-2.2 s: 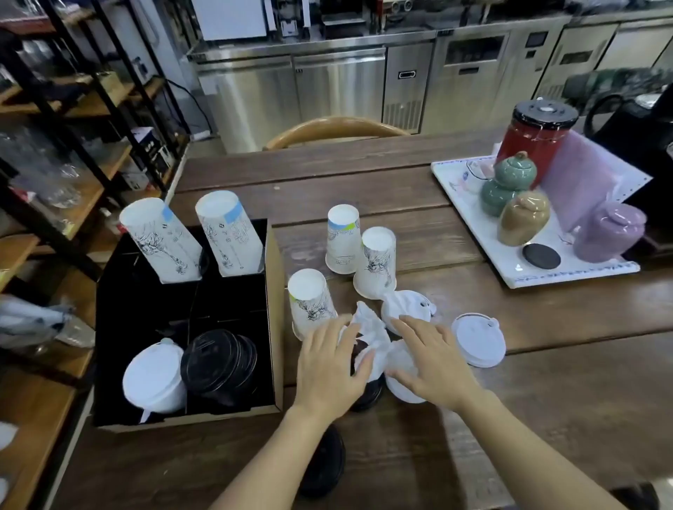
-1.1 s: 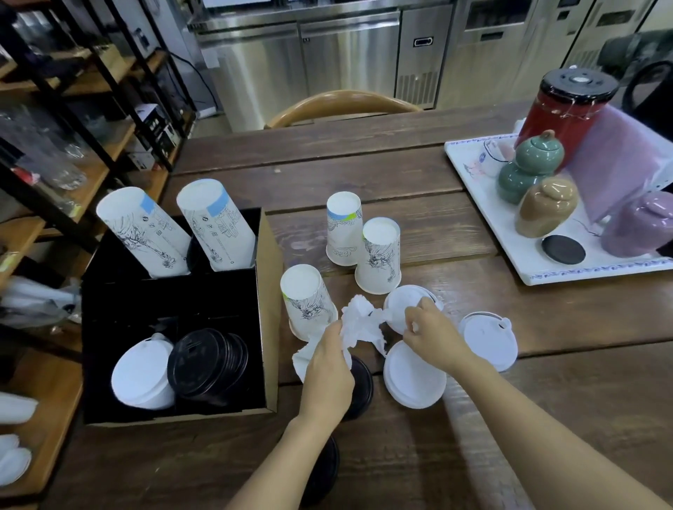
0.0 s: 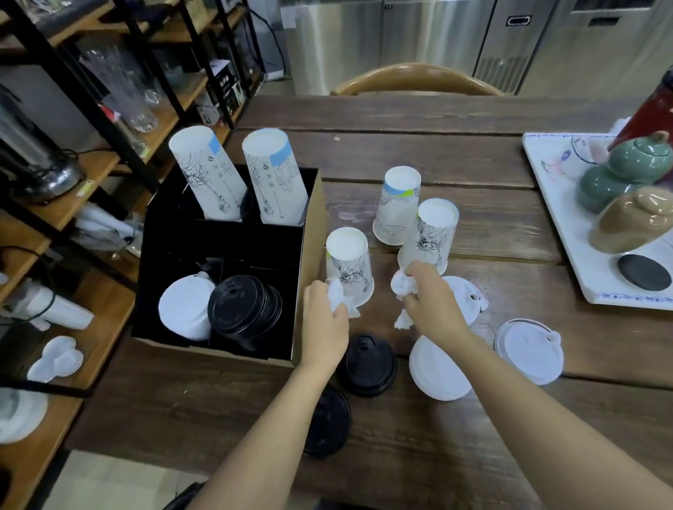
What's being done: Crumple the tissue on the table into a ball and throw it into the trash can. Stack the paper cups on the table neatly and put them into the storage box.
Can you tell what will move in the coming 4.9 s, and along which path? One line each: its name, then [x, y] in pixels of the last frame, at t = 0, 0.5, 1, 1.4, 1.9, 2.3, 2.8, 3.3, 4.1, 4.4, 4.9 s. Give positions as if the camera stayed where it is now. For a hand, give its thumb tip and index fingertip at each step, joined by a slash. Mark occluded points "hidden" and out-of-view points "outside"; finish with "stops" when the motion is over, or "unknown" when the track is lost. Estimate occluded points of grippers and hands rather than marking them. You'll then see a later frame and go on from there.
white tissue: [338, 297] [244, 388] outside outside outside outside outside hidden hidden hidden hidden
white tissue: [403, 290] [320, 372] outside outside outside outside outside hidden hidden hidden hidden
white printed paper cup: [349, 264] [349, 264] [349, 264] [349, 264] [349, 264] [349, 264] [349, 264] [349, 264] [349, 264] [349, 264] [362, 254]
left hand: [334, 306]/[336, 299] [247, 355]/[247, 362] outside outside outside outside outside [55, 462]/[36, 361] [402, 255]/[362, 208] [381, 251]/[341, 211] [373, 252]/[347, 208]
right hand: [409, 291]/[403, 278] [317, 337]/[312, 355] outside outside outside outside outside [94, 468]/[123, 333] [458, 274]/[490, 206] [434, 243]/[460, 187] [419, 225]/[443, 201]

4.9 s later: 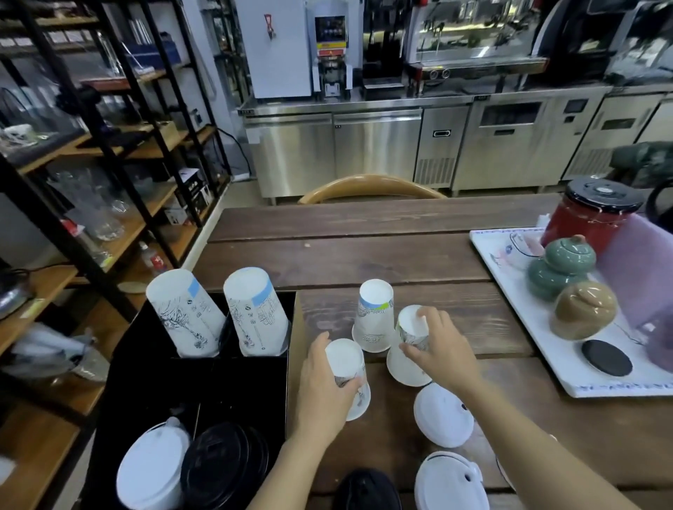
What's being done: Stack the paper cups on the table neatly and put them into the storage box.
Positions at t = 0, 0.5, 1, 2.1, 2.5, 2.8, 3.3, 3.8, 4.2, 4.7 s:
white printed paper cup: [348, 373] [376, 369] hidden hidden hidden hidden hidden hidden hidden [343, 370]
white printed paper cup: [410, 343] [404, 300] [369, 368] [363, 357] [364, 358] [373, 351] hidden hidden hidden hidden
white printed paper cup with blue and green band: [373, 314] [373, 314] [373, 314] [389, 317] [391, 315] [394, 264] [373, 345] [374, 351] [369, 328] [361, 290]
left hand: [360, 375]/[329, 330] [398, 366]/[359, 336] [344, 372]/[349, 336] [379, 381]/[349, 345] [378, 379]/[348, 344] [390, 372]/[359, 338] [334, 363]/[334, 346] [352, 326]/[356, 337] [344, 311]/[357, 315] [346, 295]/[353, 294]
right hand: [400, 340]/[418, 312] [394, 294]/[430, 265] [351, 381]/[381, 360] [371, 314]/[400, 290] [382, 310]/[389, 278] [393, 250]/[415, 215] [360, 341]/[376, 305] [370, 385]/[379, 333] [357, 347]/[375, 304] [350, 324]/[371, 279]

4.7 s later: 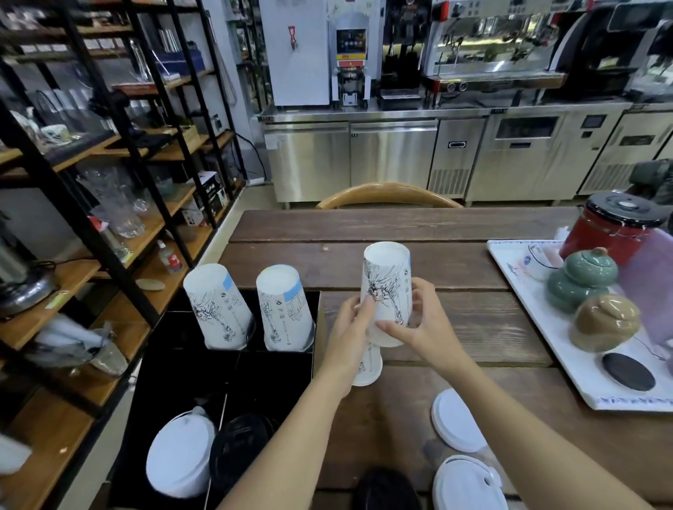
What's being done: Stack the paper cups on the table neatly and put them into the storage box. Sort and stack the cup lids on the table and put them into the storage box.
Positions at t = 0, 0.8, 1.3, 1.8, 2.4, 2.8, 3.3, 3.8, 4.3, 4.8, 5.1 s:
white printed paper cup with blue and green band: [386, 291] [364, 353] [377, 260] [277, 244] [283, 300] stops
white cup lid: [456, 421] [456, 421] [456, 421] [456, 421] [456, 421] [456, 421] [469, 414] [497, 427] outside outside outside
left hand: [373, 295]/[378, 294] [339, 325]/[354, 344] [350, 246]/[360, 266] [241, 209]/[278, 239] [276, 269]/[272, 282] [405, 311]/[388, 268] [451, 424]/[431, 391] [469, 411]/[451, 396] [464, 485]/[452, 489] [453, 492]/[449, 482] [461, 477]/[454, 462]
right hand: [375, 323]/[396, 281] [358, 385]/[375, 344] [364, 303]/[373, 251] [263, 291]/[282, 240] [287, 336]/[296, 297] [397, 346]/[421, 303] [447, 436]/[476, 401] [491, 417]/[504, 390] [496, 481]/[495, 479] [496, 487]/[483, 474] [497, 489]/[494, 485]

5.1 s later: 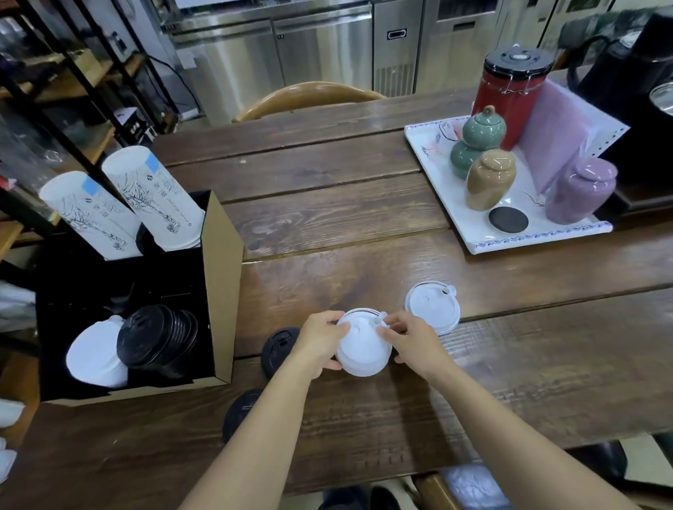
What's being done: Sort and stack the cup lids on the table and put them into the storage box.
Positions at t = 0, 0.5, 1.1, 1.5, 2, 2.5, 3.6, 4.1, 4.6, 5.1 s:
white cup lid: [363, 340] [372, 350] [385, 347] hidden hidden hidden hidden hidden hidden hidden
white cup lid: [432, 306] [432, 306] [433, 301] [388, 338] [384, 347] [385, 345] [218, 275] [6, 325] [62, 339] [83, 341]
left hand: [349, 321]/[349, 315] [367, 354]/[357, 330] [384, 345]/[363, 336] [348, 312]/[356, 330] [377, 345]/[370, 338] [382, 341]/[368, 338] [201, 266]/[201, 269] outside [45, 337]/[42, 334] [62, 339]/[71, 336]
right hand: [378, 324]/[380, 324] [376, 331]/[377, 320] [413, 315]/[452, 285] [387, 369]/[391, 303] [382, 386]/[369, 312] [373, 365]/[388, 320] [234, 263]/[244, 252] [13, 303]/[36, 273] [68, 318]/[100, 299] [85, 322]/[107, 301]

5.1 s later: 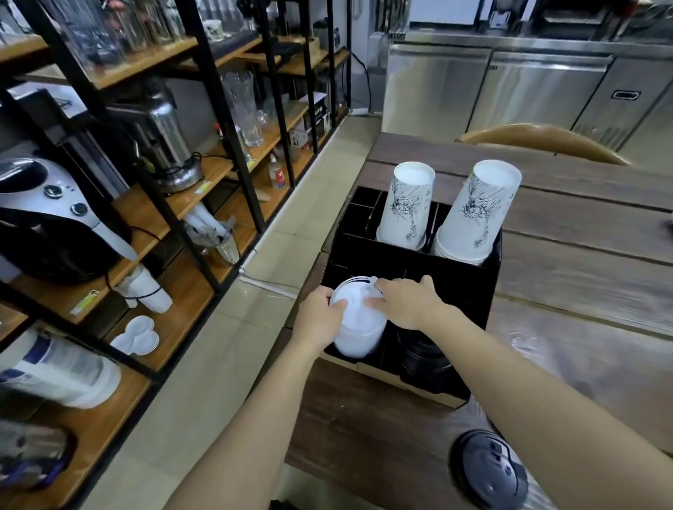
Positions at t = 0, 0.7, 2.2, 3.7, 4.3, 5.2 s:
black cup lid: [489, 470] [489, 470] [535, 405] [433, 325] [443, 328] [439, 328]
left hand: [342, 298]/[340, 296] [501, 406]/[482, 397] [531, 399]/[494, 386] [422, 315]/[413, 339] [431, 316]/[412, 334] [519, 162]/[477, 151]
right hand: [368, 293]/[374, 278] [526, 355]/[522, 366] [546, 404]/[539, 403] [447, 307]/[449, 318] [462, 316]/[465, 333] [482, 246]/[500, 202]

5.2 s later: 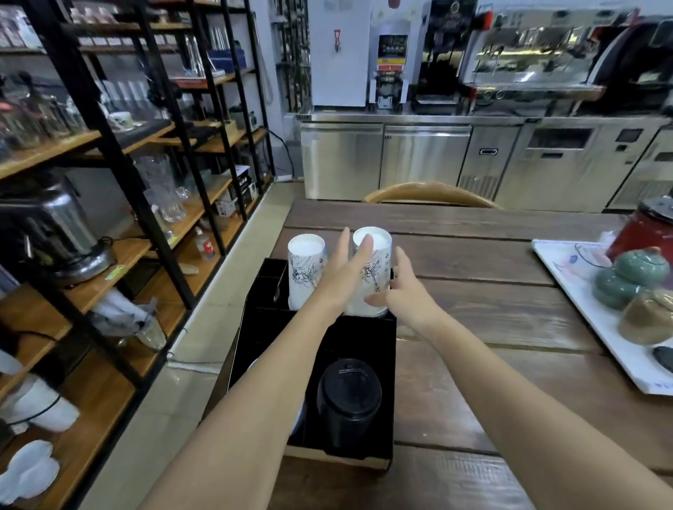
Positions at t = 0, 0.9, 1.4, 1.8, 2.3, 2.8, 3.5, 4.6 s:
black cup lid: [349, 390] [349, 390] [349, 390] [349, 390] [352, 386] [351, 384] [355, 387] [363, 377]
left hand: [377, 231]/[352, 222] [312, 233]/[321, 244] [290, 240]/[309, 244] [285, 247]/[293, 246] [339, 343]/[322, 336] [327, 366]/[334, 364] [328, 357]/[331, 345] [261, 366]/[256, 373]
right hand: [373, 303]/[380, 261] [361, 288]/[355, 255] [310, 298]/[305, 254] [315, 293]/[329, 246] [353, 359]/[362, 335] [361, 371]/[364, 361] [355, 360]/[365, 344] [294, 365]/[297, 362]

